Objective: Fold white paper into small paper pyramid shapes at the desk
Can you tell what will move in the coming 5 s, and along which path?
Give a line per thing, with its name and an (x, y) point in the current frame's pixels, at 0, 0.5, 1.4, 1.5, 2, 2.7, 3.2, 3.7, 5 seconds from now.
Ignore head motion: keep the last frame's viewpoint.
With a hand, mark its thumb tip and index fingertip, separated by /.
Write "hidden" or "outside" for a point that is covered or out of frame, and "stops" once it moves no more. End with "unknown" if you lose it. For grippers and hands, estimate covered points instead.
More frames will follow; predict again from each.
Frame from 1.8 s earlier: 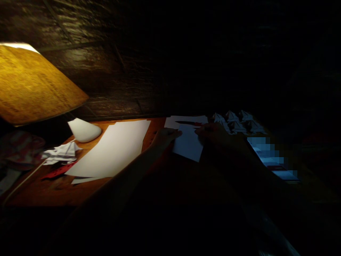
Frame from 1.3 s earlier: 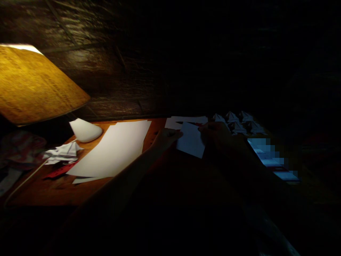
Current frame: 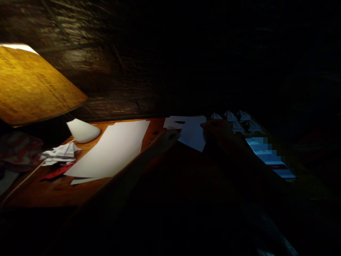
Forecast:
small white paper sheet: (193, 134) (197, 149) (198, 150) (198, 150) (198, 150) (197, 150) (198, 151) (196, 155) (195, 155)
left hand: (181, 136)/(174, 143) (181, 142)/(190, 140) (183, 149)/(190, 151) (182, 149)/(190, 151) (181, 153)/(188, 154) (180, 156)/(187, 158) (180, 161)/(186, 161) (180, 159)/(187, 162) (185, 150)/(189, 144)
right hand: (200, 123)/(204, 128) (202, 137)/(202, 139) (201, 139)/(202, 138) (201, 139)/(202, 138) (202, 138)/(202, 137) (202, 138)/(202, 138) (202, 138)/(201, 137) (192, 144)/(187, 142) (193, 147)/(187, 140)

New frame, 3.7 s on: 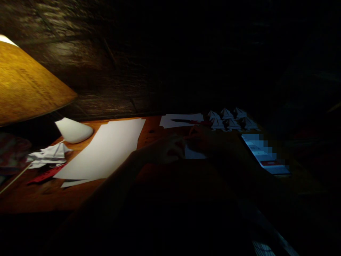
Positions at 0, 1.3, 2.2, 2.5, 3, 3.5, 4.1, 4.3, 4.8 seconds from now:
left hand: (177, 158)/(184, 161) (182, 149)/(186, 143) (179, 159)/(180, 162) (178, 161)/(182, 165) (181, 159)/(187, 161) (181, 158)/(187, 160) (182, 147)/(187, 137) (184, 146)/(187, 138) (185, 146)/(186, 141)

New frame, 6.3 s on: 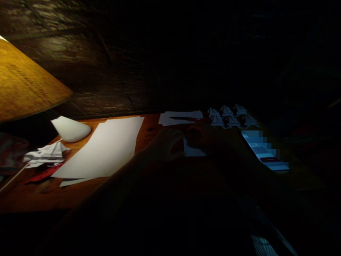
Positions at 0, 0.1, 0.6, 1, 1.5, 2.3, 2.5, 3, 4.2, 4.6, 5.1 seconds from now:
small white paper sheet: (192, 151) (193, 151) (191, 142) (191, 141) (186, 146) (182, 143) (187, 138) (187, 134) (188, 149) stops
left hand: (184, 153)/(186, 138) (183, 146)/(185, 138) (180, 133)/(179, 127) (180, 135)/(179, 129) (179, 133)/(179, 132) (176, 127)/(179, 129) (172, 122)/(179, 126) (179, 130)/(179, 127) (175, 131)/(174, 130) (173, 129)/(172, 129) (171, 131)/(174, 130)
right hand: (190, 143)/(186, 133) (190, 144)/(187, 134) (191, 127)/(193, 123) (191, 123)/(194, 121) (193, 131)/(187, 124) (191, 131)/(189, 129) (192, 124)/(196, 128) (192, 125)/(193, 122) (193, 134)/(191, 131) (190, 135)/(188, 123) (190, 137)/(186, 129)

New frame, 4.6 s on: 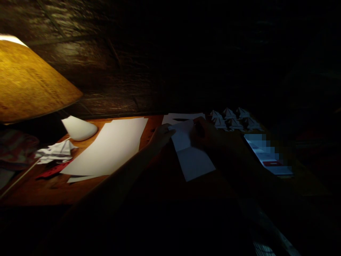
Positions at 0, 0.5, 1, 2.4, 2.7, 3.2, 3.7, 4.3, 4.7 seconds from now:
small white paper sheet: (190, 150) (192, 151) (193, 154) (195, 159) stops
left hand: (176, 131)/(175, 130) (174, 133)/(177, 132) (181, 146)/(180, 132) (185, 154)/(188, 142) (184, 154)/(187, 144) (184, 154)/(188, 145) (183, 155)/(180, 141) (181, 153)/(177, 137) (181, 153)/(176, 138)
right hand: (193, 137)/(191, 125) (193, 139)/(189, 130) (191, 142)/(187, 139) (191, 144)/(185, 143) (189, 142)/(187, 140) (190, 143)/(188, 141) (189, 144)/(187, 142) stops

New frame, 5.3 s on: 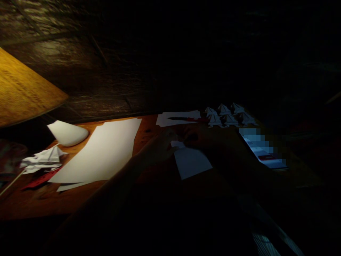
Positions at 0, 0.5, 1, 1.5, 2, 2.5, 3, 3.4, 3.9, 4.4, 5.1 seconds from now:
small white paper sheet: (190, 157) (189, 158) (189, 157) (190, 158) (189, 158) (190, 158) (190, 158) (189, 159) (189, 160) (186, 164) (184, 165)
right hand: (186, 144)/(182, 144) (188, 140)/(182, 140) (188, 140)/(182, 139) (191, 139)/(183, 139) (193, 140)/(185, 140) (194, 140)/(186, 140) (193, 143)/(184, 141) (195, 142)/(185, 144) (199, 142)/(184, 147) (191, 147)/(188, 151) (185, 146)/(189, 149)

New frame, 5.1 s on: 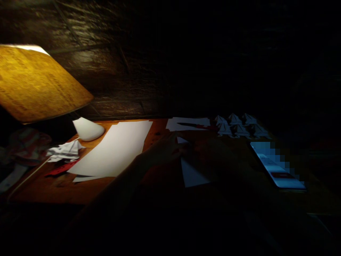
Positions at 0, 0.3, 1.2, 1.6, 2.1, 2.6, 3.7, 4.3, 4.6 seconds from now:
small white paper sheet: (191, 171) (190, 171) (190, 171) (190, 174) (189, 176) stops
left hand: (181, 152)/(189, 147) (181, 153)/(190, 146) (179, 153)/(188, 144) (178, 152)/(182, 142) (179, 153)/(184, 145) (179, 154)/(186, 143) (181, 154)/(185, 146) stops
right hand: (193, 152)/(196, 155) (197, 153)/(196, 156) (186, 150)/(192, 152) (183, 153)/(190, 149) (186, 149)/(189, 149) stops

